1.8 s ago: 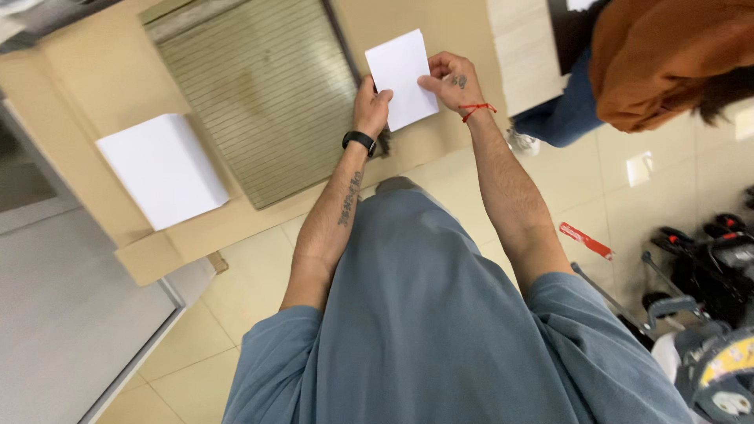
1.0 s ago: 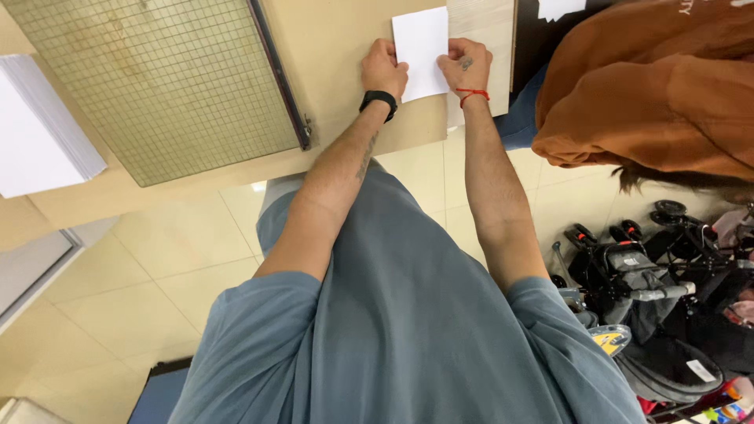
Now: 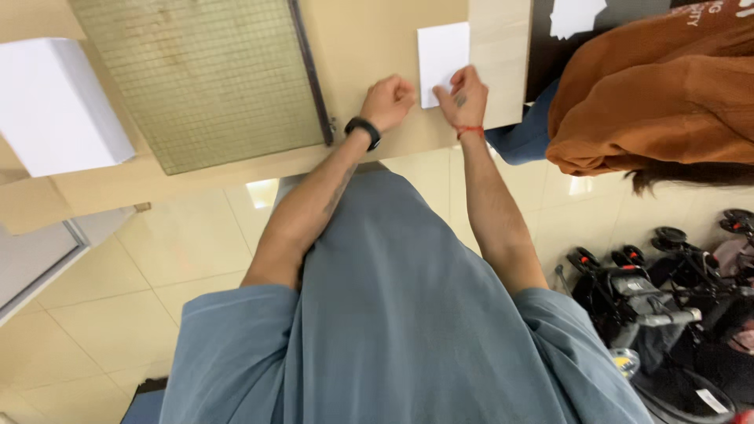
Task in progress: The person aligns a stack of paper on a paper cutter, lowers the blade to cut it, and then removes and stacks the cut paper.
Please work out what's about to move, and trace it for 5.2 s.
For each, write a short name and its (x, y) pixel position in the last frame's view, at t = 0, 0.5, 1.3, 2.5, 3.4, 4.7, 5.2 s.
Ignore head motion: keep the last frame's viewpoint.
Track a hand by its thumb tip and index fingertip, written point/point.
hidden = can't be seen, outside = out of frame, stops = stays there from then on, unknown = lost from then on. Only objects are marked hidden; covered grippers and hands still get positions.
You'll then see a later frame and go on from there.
small stack of white paper: (443, 61) (420, 74) stops
batch of white paper sheets: hidden hidden hidden hidden (71, 107) (128, 109) (193, 94)
left hand: (413, 93)/(409, 95) (217, 124)/(234, 141) (88, 166)/(100, 189) (72, 173)/(83, 196) (65, 160)/(72, 161) (60, 127)/(76, 116) (142, 101)/(151, 93)
right hand: (434, 86)/(451, 81) (236, 132)/(238, 129) (101, 143)/(76, 117) (76, 133)/(45, 110) (82, 137)/(67, 99) (176, 93)/(172, 92) (234, 92)/(225, 85)

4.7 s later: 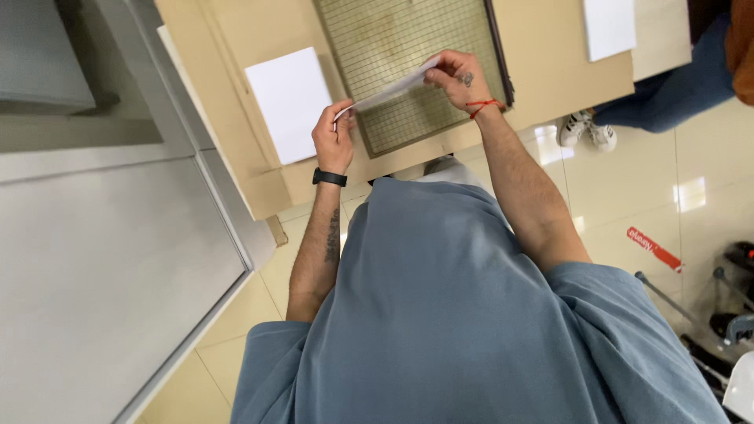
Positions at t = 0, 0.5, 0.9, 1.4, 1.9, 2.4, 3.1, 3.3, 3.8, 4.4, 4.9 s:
batch of white paper sheets: (389, 90) (416, 84) (417, 82) (420, 74) (421, 55) (442, 74) (461, 76) (479, 70) (489, 8) outside outside
left hand: (342, 110)/(350, 102) (377, 96)/(382, 89) (380, 93)/(383, 86) (382, 87)/(382, 96) (432, 100)/(428, 110) (415, 102)/(412, 120) (433, 104)/(424, 114) (453, 91)/(451, 98) (465, 19)/outside (478, 25)/outside (475, 24)/outside
right hand: (423, 72)/(422, 70) (446, 77)/(442, 71) (447, 75)/(444, 70) (455, 81)/(455, 78) (447, 85)/(445, 86) (440, 112)/(446, 115) (524, 77)/(529, 71) (514, 77)/(518, 75) (522, 1)/(528, 2) outside/(537, 4) outside

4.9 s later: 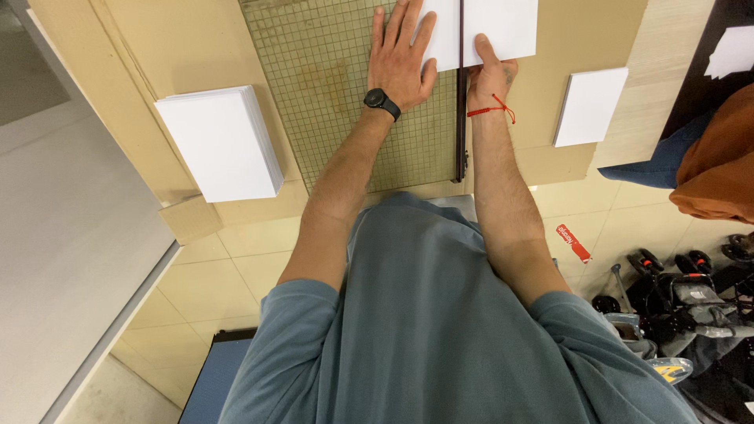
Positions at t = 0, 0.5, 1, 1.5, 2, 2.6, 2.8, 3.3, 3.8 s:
batch of white paper sheets: (464, 29) (469, 27) (468, 19) (468, 22) (468, 20) (469, 18) (469, 17) (471, 12) (475, 9)
left hand: (433, 60)/(433, 15) (434, 56)/(435, 12) (435, 51)/(436, 9) (435, 51)/(436, 8) (435, 51)/(437, 8) (434, 51)/(437, 8) (434, 52)/(441, 5) (437, 53)/(448, 2) (452, 43)/outside
right hand: (478, 34)/(485, 34) (479, 32)/(487, 39) (480, 30)/(499, 48) (480, 30)/(499, 50) (481, 29)/(498, 48) (481, 30)/(496, 42) (480, 30)/(496, 42) (499, 43)/(497, 43) (535, 83)/(534, 83)

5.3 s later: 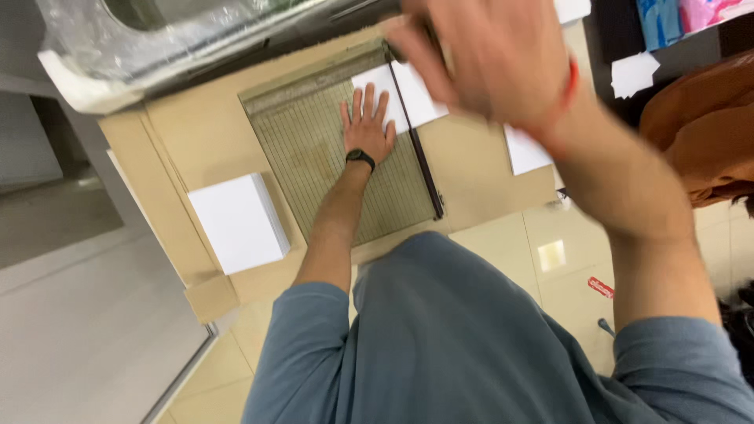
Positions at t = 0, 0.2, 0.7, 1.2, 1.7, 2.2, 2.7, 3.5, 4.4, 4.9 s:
batch of white paper sheets: (401, 94) (401, 96) (403, 106) (403, 109) (402, 109) (403, 109) (404, 110) (401, 99) (378, 91) (380, 86)
black paper cutter blade arm: (422, 41) (422, 125) (434, 159) (436, 157) (434, 155) (432, 155) (433, 156) (425, 155) (449, 113) outside
left hand: (394, 123)/(386, 92) (394, 124)/(386, 94) (391, 116)/(382, 87) (391, 115)/(382, 91) (391, 116)/(383, 90) (392, 117)/(384, 89) (393, 119)/(385, 90) (390, 124)/(384, 95) (386, 117)/(380, 84) (392, 105)/(383, 73)
right hand: (409, 65)/(435, 71) (445, 212)/(443, 193) (457, 251)/(459, 210) (452, 241)/(460, 209) (451, 242)/(459, 210) (450, 244)/(457, 212) (449, 245)/(456, 213) (446, 241)/(451, 218) (451, 173)/(470, 165) outside

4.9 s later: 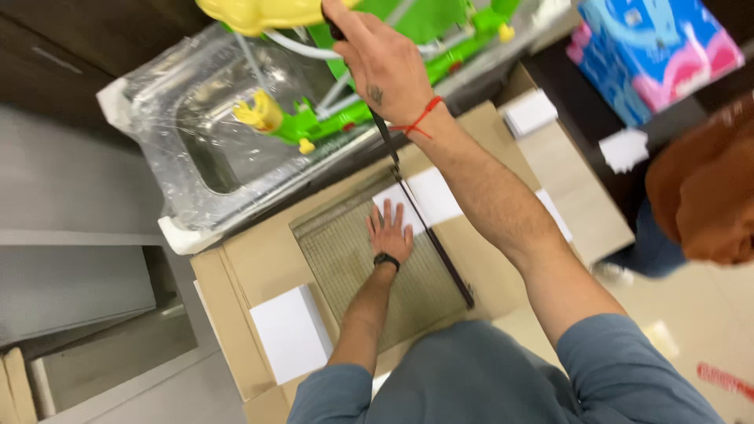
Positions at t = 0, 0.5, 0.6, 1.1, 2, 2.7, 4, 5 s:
batch of white paper sheets: (399, 210) (403, 209) (406, 211) (419, 212) (485, 248) (519, 296) (416, 286) (408, 284)
black paper cutter blade arm: (372, 106) (369, 79) (375, 90) (375, 90) hidden hidden hidden hidden
white paper half-sheets: (436, 196) (436, 196) (436, 196) (442, 195) (527, 321) hidden hidden hidden
left hand: (412, 222)/(401, 199) (402, 227)/(390, 202) (404, 231)/(390, 205) (416, 233)/(405, 204) (479, 255)/(470, 222) (499, 291)/(498, 285) (402, 291)/(404, 287) (395, 289)/(394, 285)
right hand: (342, 47)/(328, 4) (362, 27)/outside (393, 73)/(390, 55) (437, 222)/(441, 220) (529, 313)/(533, 324) (540, 296)/(541, 291) (430, 282)/(424, 281) (425, 280)/(430, 281)

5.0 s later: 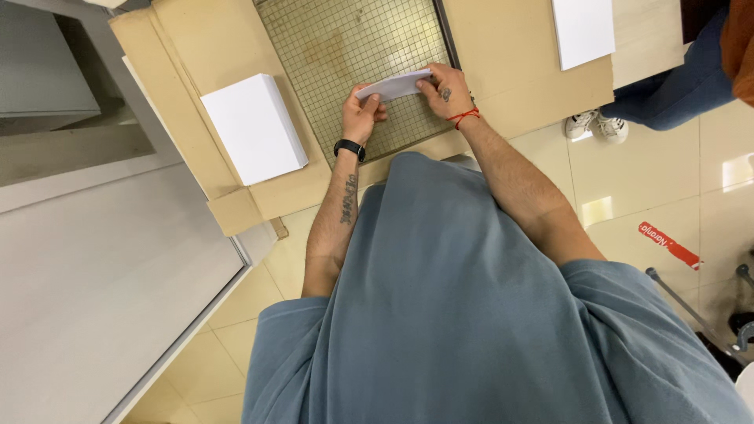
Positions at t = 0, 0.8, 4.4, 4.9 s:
batch of white paper sheets: (395, 86) (608, 20) (487, 70) (487, 70)
left hand: (377, 93)/(376, 87) (403, 129)/(405, 131) (285, 169)/(264, 160) (283, 168)/(263, 161)
right hand: (417, 80)/(422, 83) (583, 51)/(590, 62) unknown

